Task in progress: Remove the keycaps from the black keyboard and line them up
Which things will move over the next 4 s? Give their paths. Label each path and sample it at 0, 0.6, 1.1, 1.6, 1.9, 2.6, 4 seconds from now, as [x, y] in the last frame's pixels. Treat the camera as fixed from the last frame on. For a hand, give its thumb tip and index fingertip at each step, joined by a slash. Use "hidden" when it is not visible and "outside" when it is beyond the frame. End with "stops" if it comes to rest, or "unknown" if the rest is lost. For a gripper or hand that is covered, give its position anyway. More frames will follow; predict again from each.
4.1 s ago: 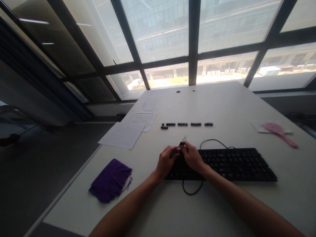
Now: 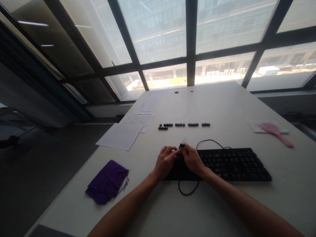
black keycap: [177, 152] [170, 133] [169, 128] stops
black keycap: hidden hidden hidden hidden hidden [182, 152] [171, 128]
left hand: [177, 155]/[181, 152] [170, 134]/[171, 132] [169, 129]/[169, 128] [170, 135]/[172, 132] [180, 156]/[183, 154] [181, 155]/[182, 152] [171, 130]/[172, 127]

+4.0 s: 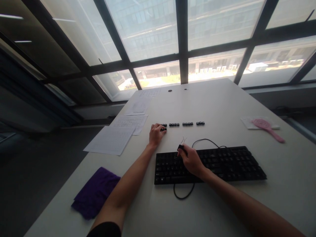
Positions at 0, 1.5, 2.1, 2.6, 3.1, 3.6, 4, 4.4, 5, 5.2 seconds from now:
wire keycap puller: [181, 147] [181, 147] [182, 152] [185, 146] [190, 145] [188, 145] [189, 144] [187, 147] [188, 150] [190, 147]
black keycap: hidden hidden hidden [181, 154] [183, 155] [169, 134] [168, 129] stops
left hand: [165, 131]/[166, 129] [175, 155]/[180, 153] [182, 162]/[183, 159] [181, 156]/[182, 153] [181, 155]/[184, 153] [170, 135]/[169, 134] [168, 129]/[168, 126] [178, 147]/[181, 147] [186, 161]/[187, 158] [185, 157]/[186, 155]
right hand: [179, 150]/[180, 155] [181, 149]/[181, 152] [182, 153]/[184, 158] [185, 149]/[183, 152] [188, 147]/[187, 152] [186, 147]/[185, 153] [187, 147]/[185, 152] [187, 149]/[187, 154] [188, 151]/[188, 157] [189, 148]/[188, 153]

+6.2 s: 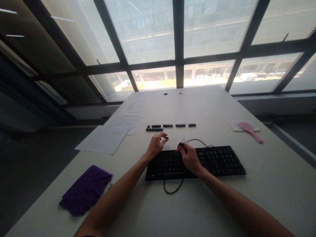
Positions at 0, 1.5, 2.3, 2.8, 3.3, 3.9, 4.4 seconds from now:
wire keycap puller: [181, 145] [178, 154] [184, 144] [185, 143] stops
black keycap: [167, 138] [165, 130] stops
black keycap: hidden hidden [178, 151] [180, 151] [170, 140] [167, 129] [168, 130]
left hand: [167, 140]/[168, 137] [178, 158]/[179, 157] [175, 154]/[179, 149] [179, 152]/[181, 151] [172, 141]/[171, 140] [168, 130]/[167, 130] [175, 144]/[177, 143]
right hand: [180, 146]/[178, 151] [179, 154]/[179, 158] [182, 146]/[181, 149] [184, 145]/[182, 149] [184, 144]/[183, 150] [183, 146]/[182, 151] [185, 143]/[185, 148]

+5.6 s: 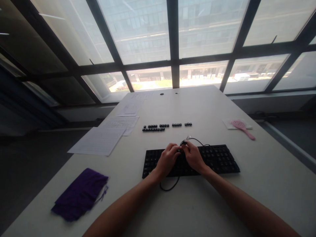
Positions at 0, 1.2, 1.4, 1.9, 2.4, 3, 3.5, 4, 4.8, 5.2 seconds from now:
wire keycap puller: [184, 143] [187, 142] [187, 142] [187, 142] [188, 143] [191, 142] [190, 143] [191, 142] stops
black keycap: [179, 149] [175, 140] [169, 133] [167, 129] stops
black keycap: hidden hidden hidden hidden hidden hidden [185, 149] [186, 150] [169, 128] [170, 128]
left hand: [178, 153]/[181, 149] [176, 141]/[176, 139] [169, 133]/[170, 132] [166, 129]/[167, 128] [179, 145]/[183, 144] [184, 154]/[187, 150] [181, 152]/[184, 145] [184, 150]/[185, 148] [169, 129]/[170, 128] [179, 142]/[181, 142]
right hand: [183, 145]/[182, 148] [186, 143]/[184, 148] [185, 144]/[183, 149] [185, 143]/[183, 149] [187, 145]/[187, 149] [189, 144]/[189, 148] [188, 144]/[187, 147] [190, 144]/[188, 148] [188, 144]/[186, 149] [190, 143]/[190, 147]

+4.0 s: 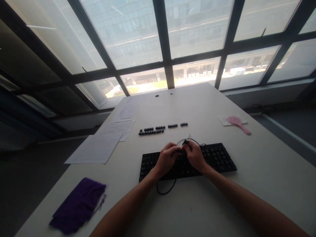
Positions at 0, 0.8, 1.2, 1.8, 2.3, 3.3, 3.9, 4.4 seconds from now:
wire keycap puller: [186, 142] [185, 142] [187, 141] [183, 148] [185, 145] [185, 144] [187, 142] [183, 147]
black keycap: [180, 151] [165, 130] stops
black keycap: hidden hidden hidden hidden [180, 152] [171, 137] [168, 130] [167, 130]
left hand: [179, 152]/[181, 149] [165, 131]/[166, 129] [175, 143]/[177, 143] [178, 157]/[181, 153] [179, 155]/[180, 152] [171, 137]/[171, 136] [167, 131]/[167, 127] [180, 152]/[184, 153]

